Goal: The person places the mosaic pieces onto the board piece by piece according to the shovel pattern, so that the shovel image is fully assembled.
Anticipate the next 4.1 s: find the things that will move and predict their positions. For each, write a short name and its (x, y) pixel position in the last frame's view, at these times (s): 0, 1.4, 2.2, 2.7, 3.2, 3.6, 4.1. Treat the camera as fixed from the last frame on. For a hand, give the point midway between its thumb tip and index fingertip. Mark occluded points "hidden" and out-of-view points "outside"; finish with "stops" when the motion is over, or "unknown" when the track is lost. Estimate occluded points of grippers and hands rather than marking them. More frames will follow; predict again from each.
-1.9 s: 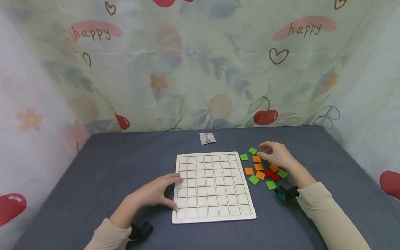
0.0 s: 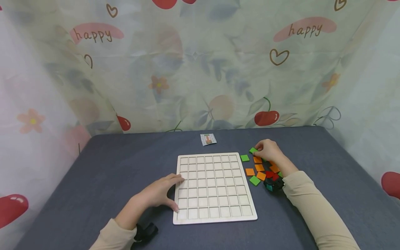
green square mosaic tile: (253, 151) (237, 150) (228, 156) (223, 157) (218, 158) stops
right hand: (252, 150) (236, 150) (228, 155) (222, 156) (217, 157) (216, 157) (229, 150)

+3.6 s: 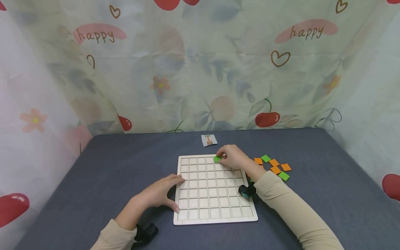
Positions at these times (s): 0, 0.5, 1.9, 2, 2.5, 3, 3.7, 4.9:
green square mosaic tile: hidden hidden (245, 159) (245, 159) (246, 156) (242, 156) (232, 157) (212, 160)
right hand: (217, 158) (230, 151) (246, 158) (246, 158) (247, 156) (243, 155) (233, 157) (213, 159)

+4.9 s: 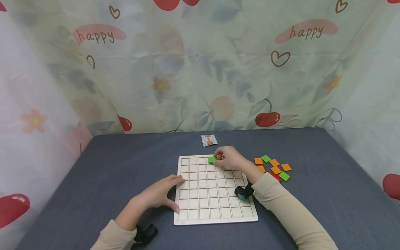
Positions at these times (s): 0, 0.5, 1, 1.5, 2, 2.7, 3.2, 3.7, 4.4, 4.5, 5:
green square mosaic tile: (266, 158) (266, 158) (266, 158) hidden hidden (266, 159) (265, 158) (265, 155) (255, 154) (253, 155) (242, 157)
right hand: (213, 159) (211, 159) (211, 158) (232, 152) (255, 154) (262, 157) (262, 157) (262, 153) (252, 153) (250, 154) (240, 156)

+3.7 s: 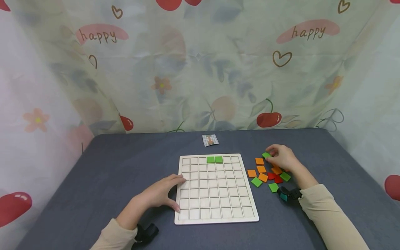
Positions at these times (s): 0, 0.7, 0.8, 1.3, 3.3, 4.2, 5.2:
green square mosaic tile: (266, 155) (257, 155) (254, 155) (244, 157) (203, 159) stops
right hand: (263, 154) (254, 153) (251, 154) (241, 156) (203, 158) (207, 154) (248, 165)

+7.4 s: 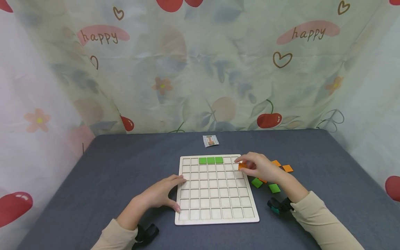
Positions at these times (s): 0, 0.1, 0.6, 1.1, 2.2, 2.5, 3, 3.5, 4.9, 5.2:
orange square mosaic tile: (242, 167) (241, 166) (236, 165) (225, 164) (213, 166) stops
right hand: (238, 165) (237, 166) (232, 167) (223, 165) (212, 165) (211, 165) (212, 164) (235, 157) (259, 161) (258, 161)

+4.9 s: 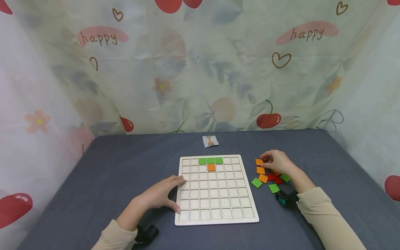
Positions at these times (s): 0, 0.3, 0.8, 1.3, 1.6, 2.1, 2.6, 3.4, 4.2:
orange square mosaic tile: (259, 162) (259, 162) (258, 160) (251, 159) (247, 160) (240, 162) (233, 164) (220, 170) (213, 174)
right hand: (258, 161) (258, 161) (257, 160) (251, 159) (247, 160) (240, 161) (233, 165) (220, 169) (212, 173)

